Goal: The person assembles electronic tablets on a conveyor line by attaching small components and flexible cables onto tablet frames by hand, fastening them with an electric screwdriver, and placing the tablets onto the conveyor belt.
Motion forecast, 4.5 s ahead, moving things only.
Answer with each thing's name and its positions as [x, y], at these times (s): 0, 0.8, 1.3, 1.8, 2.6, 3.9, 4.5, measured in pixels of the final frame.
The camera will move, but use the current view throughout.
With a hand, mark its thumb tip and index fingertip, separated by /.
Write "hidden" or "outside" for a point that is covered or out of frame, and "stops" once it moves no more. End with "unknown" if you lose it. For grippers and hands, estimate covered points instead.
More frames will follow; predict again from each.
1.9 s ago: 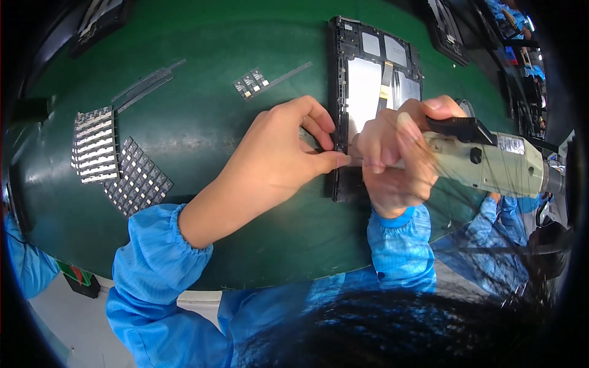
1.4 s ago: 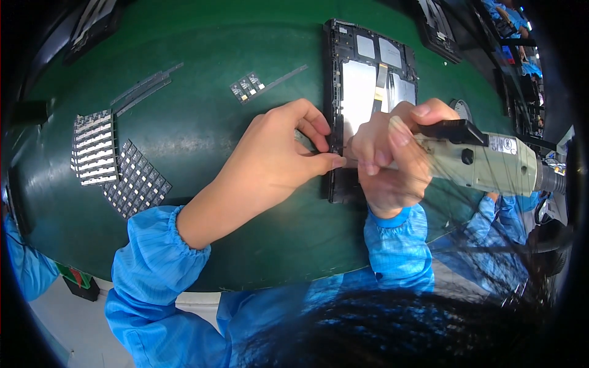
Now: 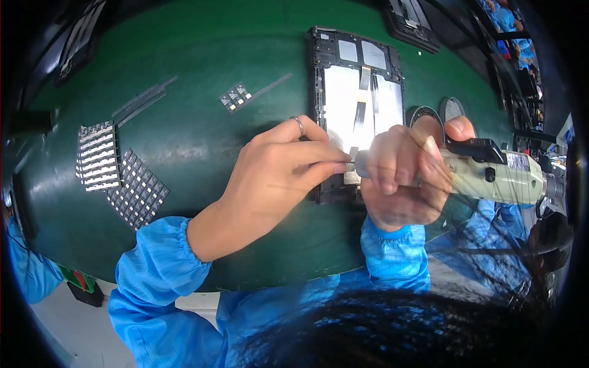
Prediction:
cream electric screwdriver: [479, 177] [477, 186] [467, 163] [451, 154] [412, 161] [489, 163] [484, 166]
left hand: [329, 169]/[335, 157] [327, 181]/[332, 159] [322, 169]/[304, 139] [325, 168]/[303, 141] [319, 164]/[303, 141] [299, 161]/[292, 138] [305, 160]/[295, 139]
right hand: [431, 153]/[447, 116] [416, 162]/[448, 130] [387, 128]/[416, 103] [361, 128]/[388, 99] [320, 145]/[334, 138] [458, 137]/[467, 126] [444, 141]/[456, 131]

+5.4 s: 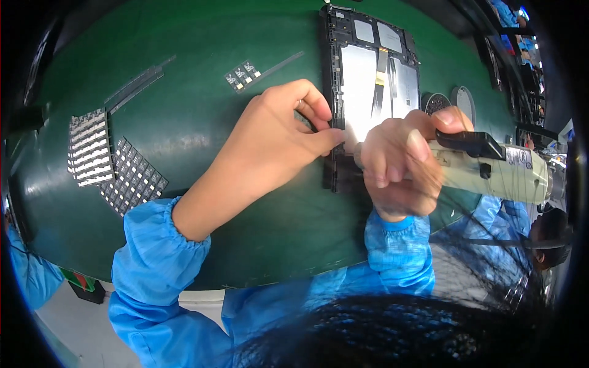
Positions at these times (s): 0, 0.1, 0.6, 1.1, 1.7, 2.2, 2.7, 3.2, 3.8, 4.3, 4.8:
cream electric screwdriver: [480, 170] [479, 169] [477, 165] [448, 183] [508, 181] [514, 180] [521, 185] [513, 174] [512, 169] [513, 178] [516, 175]
open black tablet frame: [373, 94] [373, 94] [373, 94] [373, 94] [393, 86] outside outside stops
open black tablet frame: outside outside outside outside outside outside outside [359, 9] [382, 108] [371, 102] [371, 102]
left hand: [339, 138]/[321, 122] [340, 138]/[322, 122] [337, 137]/[322, 122] [300, 107]/[297, 93] [327, 160]/[345, 105] [362, 1]/outside outside [242, 41]/[243, 24] [321, 186]/[294, 134] [242, 78]/[228, 47] [257, 87]/[246, 71]
right hand: [400, 136]/[433, 111] [396, 137]/[429, 111] [382, 132]/[411, 110] [344, 154]/[377, 146] [483, 154]/[492, 141] [491, 155]/[501, 139] [502, 157]/[509, 147] [490, 147]/[498, 138] [484, 143]/[493, 132] [492, 149]/[499, 138] [486, 139]/[494, 121]

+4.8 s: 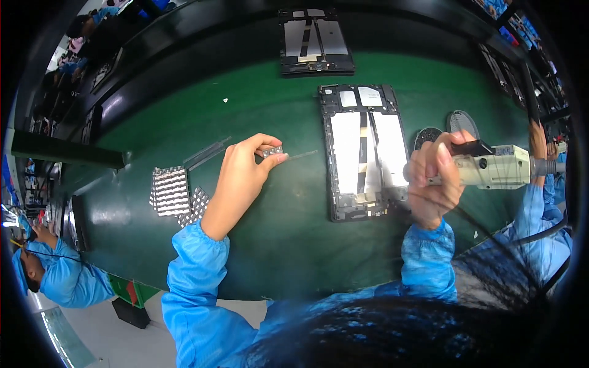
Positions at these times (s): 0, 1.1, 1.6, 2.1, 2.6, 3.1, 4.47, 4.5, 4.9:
cream electric screwdriver: [488, 167] [464, 162] [462, 166] [457, 165] [421, 149] [412, 151] [434, 157] [455, 159] [507, 177]
left hand: [283, 154]/[275, 144] [285, 145]/[281, 142] [333, 183]/[332, 175] [335, 185]/[330, 174] [339, 189]/[326, 177] [340, 190]/[325, 179] [342, 191]/[330, 180] [340, 190]/[329, 181] [331, 191]/[319, 179]
right hand: [443, 149]/[451, 130] [411, 152]/[420, 129] [409, 161]/[418, 135] [400, 158]/[411, 132] [357, 142]/[368, 119] [351, 144]/[362, 122] [369, 160]/[387, 140] [383, 158]/[401, 136] [477, 158]/[486, 148]

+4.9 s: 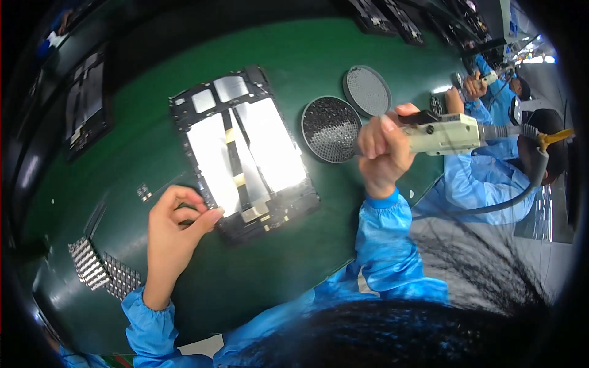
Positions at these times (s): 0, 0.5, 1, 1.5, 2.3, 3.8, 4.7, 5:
cream electric screwdriver: [439, 135] [422, 121] [422, 123] [313, 194] [294, 191] [420, 102] [410, 121] [409, 116]
open black tablet frame: [245, 155] [245, 155] [245, 155] [245, 155] [245, 155] [152, 71] [136, 69] [136, 69]
open black tablet frame: [371, 15] [371, 15] [371, 15] [371, 15] [371, 15] [371, 15] [294, 7] [287, 22]
left hand: [219, 214]/[203, 205] [215, 220]/[200, 208] [219, 217]/[204, 207] [215, 206]/[206, 202] [217, 205]/[209, 201] [169, 115]/[156, 94] [296, 23]/[280, 7] [276, 35]/[253, 30]
right hand: [391, 120]/[402, 105] [366, 111]/[375, 95] [361, 113]/[372, 94] [232, 191]/[236, 160] [227, 186]/[239, 168] [368, 90]/[367, 80] [357, 118]/[365, 103] [356, 111]/[364, 96]

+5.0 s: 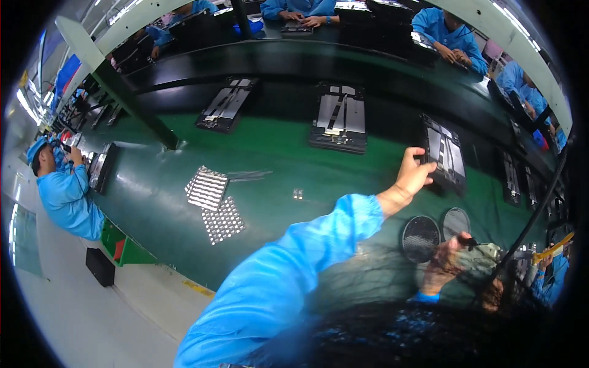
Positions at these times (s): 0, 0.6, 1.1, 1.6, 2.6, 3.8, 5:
cream electric screwdriver: [480, 258] [490, 257] [496, 255] [490, 259] [491, 259] [482, 253] [465, 262]
open black tablet frame: [444, 155] [373, 241] stops
small strip of flex components: [298, 194] [298, 194] [303, 201] [311, 198] [300, 201] stops
left hand: [435, 164]/[423, 152] [333, 291]/[330, 252] [311, 205]/[306, 193] [311, 200]/[307, 195] [336, 267]/[341, 261] [327, 263]/[326, 249] [342, 268]/[337, 253]
right hand: [452, 239]/[462, 233] [463, 241]/[472, 233] [467, 242]/[471, 236] [466, 243]/[473, 236] [465, 239]/[472, 229] [456, 234]/[465, 226] [437, 245]/[442, 238]

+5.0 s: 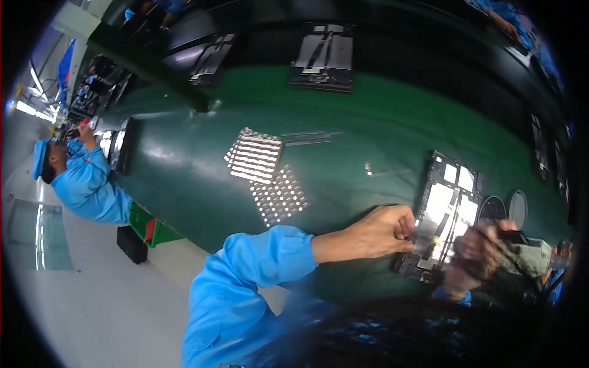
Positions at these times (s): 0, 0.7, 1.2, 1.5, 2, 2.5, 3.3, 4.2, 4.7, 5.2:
cream electric screwdriver: [525, 255] [493, 250] [488, 250] [484, 250] [478, 263] [535, 264] [535, 256] [540, 265] [482, 264] [471, 254]
right hand: [504, 233]/[507, 224] [447, 232]/[465, 220] [442, 231]/[462, 220] [430, 227]/[451, 222] [417, 236]/[439, 233] [520, 238]/[530, 232] [516, 233]/[526, 226] [525, 243]/[536, 228] [441, 251]/[474, 233] [436, 247]/[462, 231]

